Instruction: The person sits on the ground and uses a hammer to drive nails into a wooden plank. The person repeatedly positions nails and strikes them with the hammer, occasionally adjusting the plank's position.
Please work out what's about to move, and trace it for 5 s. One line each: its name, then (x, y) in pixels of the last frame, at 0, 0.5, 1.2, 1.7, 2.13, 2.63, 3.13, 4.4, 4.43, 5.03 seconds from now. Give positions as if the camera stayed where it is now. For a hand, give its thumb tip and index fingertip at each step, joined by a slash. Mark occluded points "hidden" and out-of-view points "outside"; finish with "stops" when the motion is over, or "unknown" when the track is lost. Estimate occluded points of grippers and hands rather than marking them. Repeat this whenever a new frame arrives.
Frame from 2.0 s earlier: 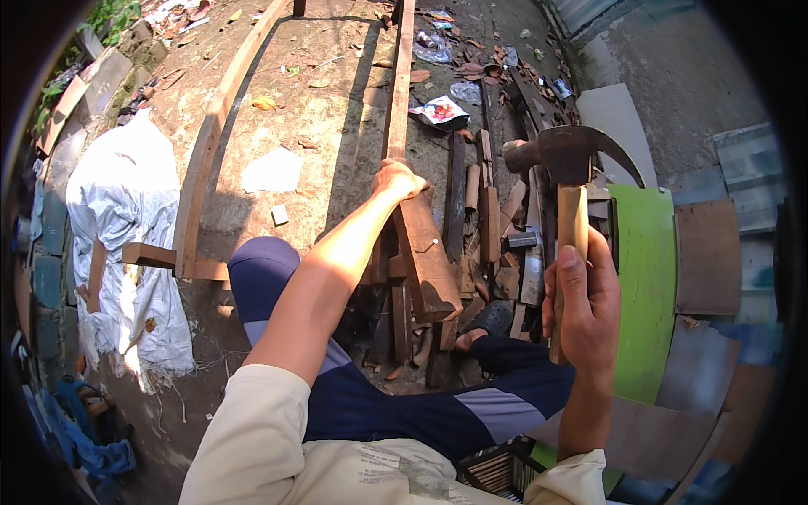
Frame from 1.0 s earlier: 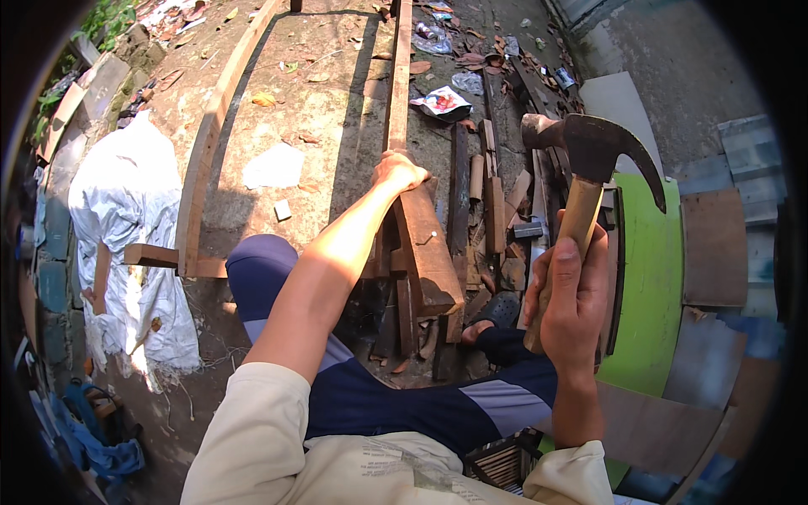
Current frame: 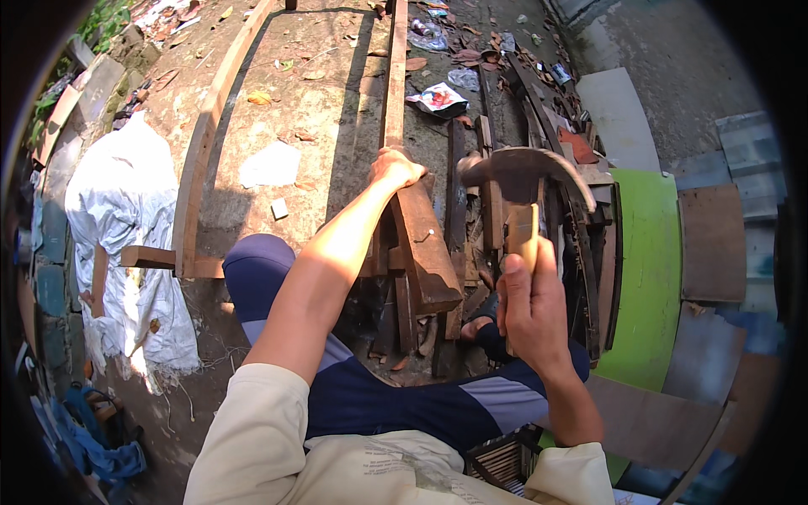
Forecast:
claw hammer with wooden handle: (521, 215) (478, 242) (564, 193) (542, 191) (480, 232) (470, 241) (473, 241) (511, 233) (489, 245) (486, 247)
left hand: (424, 171)/(378, 156) (423, 171)/(376, 157) (422, 171)/(371, 152) (421, 171)/(375, 155) (414, 166)/(387, 162) (417, 182)/(417, 195) (418, 185)/(425, 193) (415, 194)/(427, 205) (414, 196)/(426, 206) (413, 190)/(422, 198)
right hand: (524, 256)/(519, 238) (503, 267)/(501, 263) (563, 240)/(546, 239) (539, 239)/(527, 243) (447, 265)/(459, 262) (444, 270)/(447, 264) (447, 277)/(453, 270) (503, 272)/(504, 277) (489, 283)/(496, 288) (477, 283)/(481, 295)

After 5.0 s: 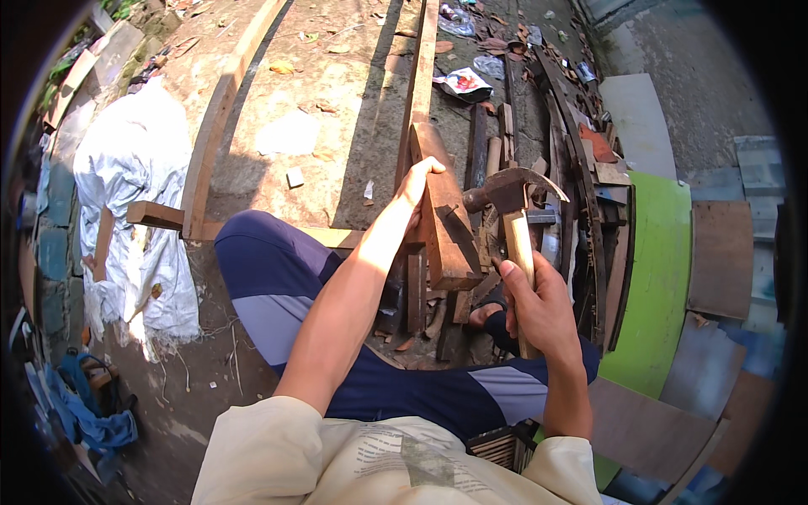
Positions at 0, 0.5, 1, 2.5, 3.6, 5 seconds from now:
claw hammer with wooden handle: (515, 223) (509, 229) (513, 233) (512, 217) (553, 186) (508, 203)
short reddish-brown wooden plank: (446, 208) (426, 190) (419, 190) (442, 202) (442, 205) (451, 200)
left hand: (440, 163)/(447, 173) (433, 151)/(451, 165) (420, 149)/(438, 157) (439, 159)/(448, 168) (437, 160)/(445, 167) (447, 160)/(444, 165)
right hand: (504, 259)/(505, 273) (489, 265)/(487, 261) (499, 274)/(497, 273) (503, 256)/(506, 268) (541, 236)/(542, 242) (499, 243)/(502, 256)

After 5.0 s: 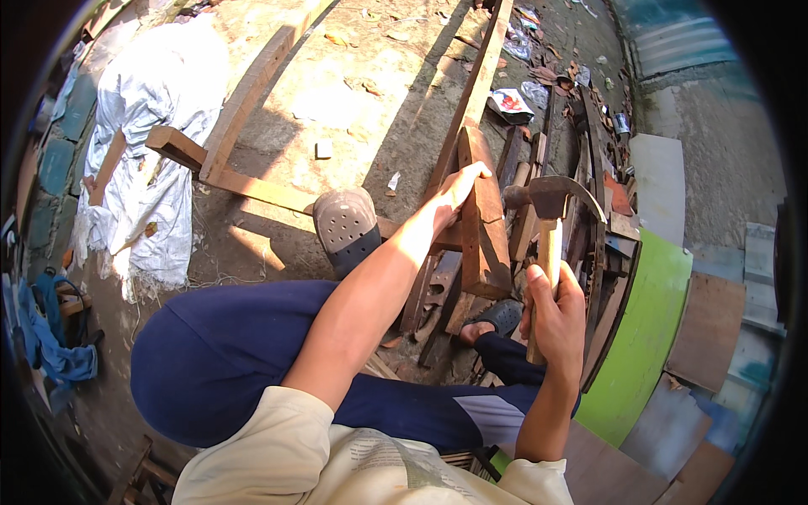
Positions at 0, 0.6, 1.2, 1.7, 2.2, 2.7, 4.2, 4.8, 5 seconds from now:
claw hammer with wooden handle: (550, 232) (607, 234) (575, 234) (565, 235) (563, 236) (603, 234) (576, 238) (634, 217) (559, 247)
left hand: (492, 175)/(482, 179) (483, 171)/(484, 180) (482, 169)/(486, 181) (477, 167)/(485, 180) (483, 171)/(486, 181) (484, 170)/(486, 180) (493, 173)/(494, 181) (485, 177)/(485, 185) (487, 179)/(486, 189)
right hand: (534, 268)/(531, 280) (588, 267)/(578, 278) (555, 270)/(550, 279) (548, 268)/(541, 284) (546, 270)/(539, 285) (579, 268)/(571, 275) (563, 272)/(559, 286) (616, 252)/(605, 265) (561, 280)/(556, 287)

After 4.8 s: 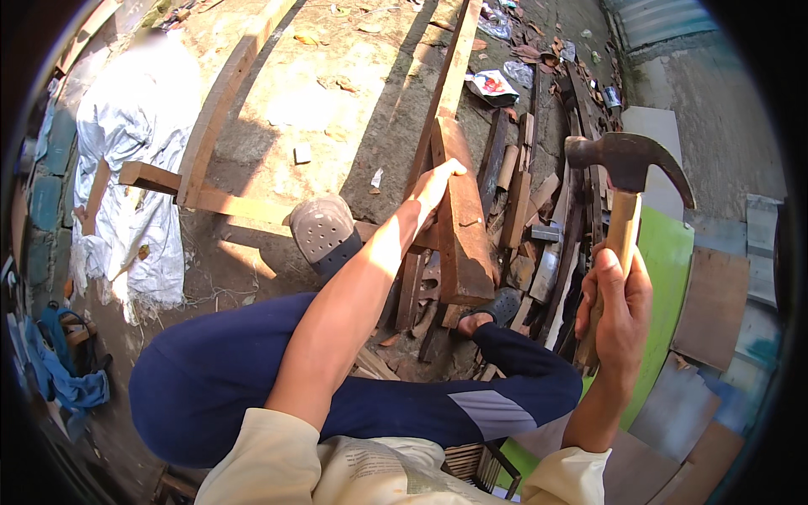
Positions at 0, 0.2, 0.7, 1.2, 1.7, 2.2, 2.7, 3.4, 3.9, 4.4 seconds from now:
claw hammer with wooden handle: (625, 208) (542, 244) (543, 235) (588, 213) (664, 200) (679, 217) (570, 230) (661, 192) (692, 213) (682, 213)
right hand: (604, 250)/(593, 263) (545, 281)/(542, 287) (544, 271)/(545, 281) (579, 259)/(575, 273) (632, 237)/(620, 258) (621, 244)/(610, 251) (588, 246)/(581, 261) (636, 231)/(623, 251) (656, 242)/(636, 258) (662, 247)/(637, 257)

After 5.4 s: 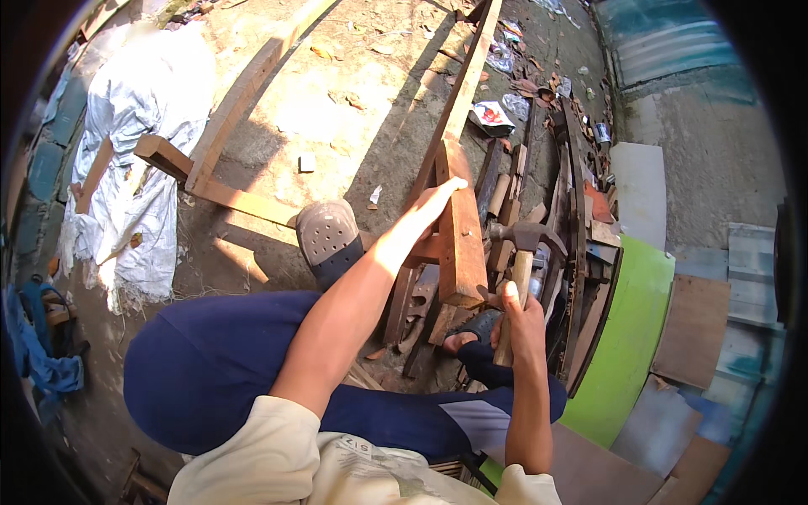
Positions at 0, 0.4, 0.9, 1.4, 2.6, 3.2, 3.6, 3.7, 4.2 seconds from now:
claw hammer with wooden handle: (523, 265) (503, 252) (501, 254) (505, 251) (502, 253) (558, 230) (539, 234) (599, 219) (664, 218)
left hand: (463, 182)/(465, 192) (460, 178)/(460, 196) (459, 174)/(452, 201) (464, 174)/(447, 199) (465, 182)/(470, 188) stops
right hand: (506, 286)/(505, 296) (479, 267)/(476, 274) (488, 266)/(479, 276) (495, 266)/(485, 273) (489, 272)/(481, 275) (550, 257)/(539, 270) (544, 270)/(543, 287) (595, 258)/(582, 272) (648, 252)/(624, 258)

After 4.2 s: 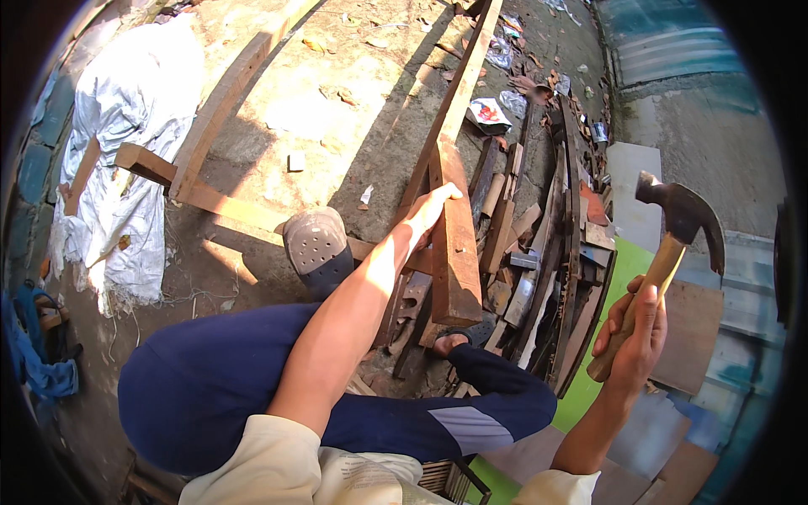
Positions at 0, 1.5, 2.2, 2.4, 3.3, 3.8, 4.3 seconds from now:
claw hammer with wooden handle: (668, 252) (522, 263) (640, 250) (556, 255) (530, 275) (489, 267) (486, 268)
short reddish-brown wooden plank: (454, 237) (452, 244) (457, 241) (453, 241) (439, 234) (424, 229) (412, 219)
left hand: (459, 192)/(461, 201) (458, 199)/(455, 208) (463, 197)/(461, 207) (461, 196)/(457, 205) (453, 187)/(456, 201) (441, 208)/(422, 218) (449, 224)/(413, 208)
right hand: (648, 287)/(623, 289) (526, 297)/(528, 323) (598, 284)/(569, 299) (561, 289)/(549, 317) (521, 306)/(513, 323) (463, 286)/(453, 300) (461, 292)/(446, 300)

